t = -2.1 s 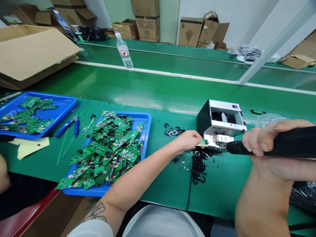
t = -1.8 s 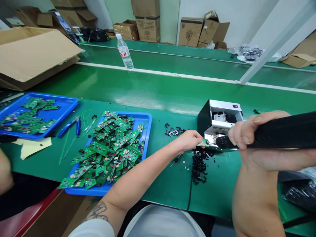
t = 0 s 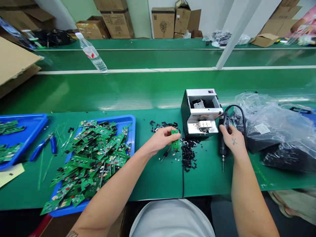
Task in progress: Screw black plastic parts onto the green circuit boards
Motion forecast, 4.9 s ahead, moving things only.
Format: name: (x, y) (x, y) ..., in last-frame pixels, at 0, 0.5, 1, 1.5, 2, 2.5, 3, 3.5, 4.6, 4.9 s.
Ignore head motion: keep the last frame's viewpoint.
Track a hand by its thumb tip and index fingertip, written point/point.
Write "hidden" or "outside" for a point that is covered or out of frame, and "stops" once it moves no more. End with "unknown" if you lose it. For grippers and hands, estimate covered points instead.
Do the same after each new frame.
black electric screwdriver: (224, 136) (224, 136) (224, 136) (224, 136) (224, 136) (224, 136) (224, 136) (227, 131) (246, 99) (242, 101)
green circuit board: (175, 140) (178, 148) (187, 155) (191, 162) (191, 162) (191, 162) (187, 147) (184, 130) (187, 131) (187, 130)
left hand: (181, 135)/(177, 137) (184, 143)/(182, 144) (189, 154)/(192, 155) (194, 161)/(198, 160) (194, 161)/(198, 164) (194, 163)/(196, 164) (189, 147)/(190, 147) (187, 130)/(186, 129) (190, 130)/(187, 130) (190, 130)/(187, 130)
right hand: (223, 126)/(223, 125) (205, 168)/(205, 165) (198, 169)/(199, 167) (205, 170)/(202, 166) (203, 167)/(199, 164) (204, 167)/(200, 164) (227, 141)/(230, 135) unknown

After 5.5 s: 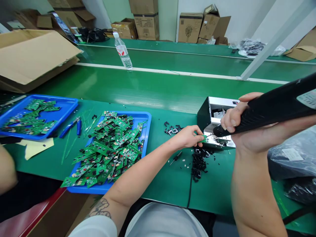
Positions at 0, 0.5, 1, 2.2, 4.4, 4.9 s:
black electric screwdriver: (269, 110) (269, 104) (294, 122) (276, 121) hidden (240, 153)
green circuit board: (202, 138) (202, 138) (203, 138) (202, 139) (180, 108) (180, 108)
left hand: (205, 138)/(203, 138) (206, 138)/(202, 138) (204, 138)/(202, 138) (205, 138)/(202, 138) (138, 135)/(135, 131) (169, 129)/(171, 126)
right hand: outside/(242, 102) outside/(235, 106) outside/(265, 115) outside/(246, 113) unknown

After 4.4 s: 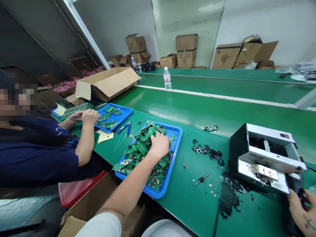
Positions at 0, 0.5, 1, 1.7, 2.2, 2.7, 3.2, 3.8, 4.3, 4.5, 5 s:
black electric screwdriver: hidden (296, 204) (296, 204) (296, 204) (296, 204) (296, 204) (296, 204) (296, 204) (296, 204) (295, 203) outside
green circuit board: hidden (198, 142) (203, 152) (217, 174) (206, 168) (217, 176) (217, 175) (218, 177) (224, 167) (234, 165) (232, 165)
small black plastic part: hidden hidden hidden (228, 177) (227, 177) (226, 177) (226, 181) (227, 183) (233, 176) (235, 173) (241, 168)
left hand: (168, 145)/(166, 141) (199, 146)/(201, 144) (206, 152)/(211, 154) (216, 179)/(224, 171) (221, 167)/(214, 172) (223, 175)/(219, 169) (220, 177)/(220, 177) (220, 179)/(224, 181) (227, 168)/(229, 169) (235, 164)/(236, 164) (236, 165)/(235, 163)

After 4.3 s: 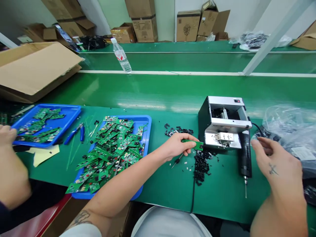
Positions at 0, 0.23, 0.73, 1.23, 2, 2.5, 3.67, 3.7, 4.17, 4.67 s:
black electric screwdriver: (245, 153) (244, 152) (301, 152) (313, 132) (285, 132) (261, 115) (307, 131) (308, 131) (310, 129) (301, 127)
green circuit board: (195, 144) (202, 139) (201, 139) (202, 139) stops
small black plastic part: (202, 150) (204, 147) (207, 140) stops
left hand: (197, 144)/(199, 144) (203, 138)/(204, 137) (204, 139)/(203, 137) (204, 138)/(203, 138) stops
right hand: (247, 141)/(254, 141) (241, 141)/(248, 140) (304, 142)/(288, 139) unknown

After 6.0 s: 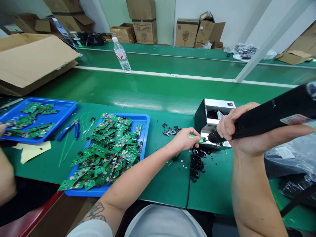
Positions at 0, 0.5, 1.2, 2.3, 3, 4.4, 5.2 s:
black electric screwdriver: (267, 117) (244, 142) (234, 153) (237, 153) stops
green circuit board: (199, 139) (199, 141) (187, 155) (193, 158) (196, 167) (199, 172) (196, 146)
left hand: (201, 139)/(199, 138) (199, 141)/(197, 141) (194, 151)/(192, 151) (198, 160)/(197, 159) (200, 166)/(199, 167) (205, 172)/(203, 172) (198, 146)/(197, 146)

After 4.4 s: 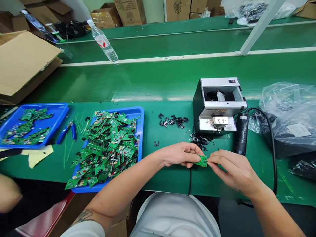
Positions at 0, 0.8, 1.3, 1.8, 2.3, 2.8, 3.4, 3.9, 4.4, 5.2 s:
black electric screwdriver: (241, 137) (241, 137) (294, 136) outside (286, 95) (264, 89) (245, 84) (253, 81) (286, 96) hidden
green circuit board: (200, 161) (195, 134) (196, 127) (197, 127) stops
left hand: (205, 161)/(203, 160) (197, 134)/(197, 134) (197, 127)/(197, 126) (200, 126)/(198, 125) stops
right hand: (214, 165)/(209, 163) (241, 137)/(250, 132) (276, 133)/(269, 119) unknown

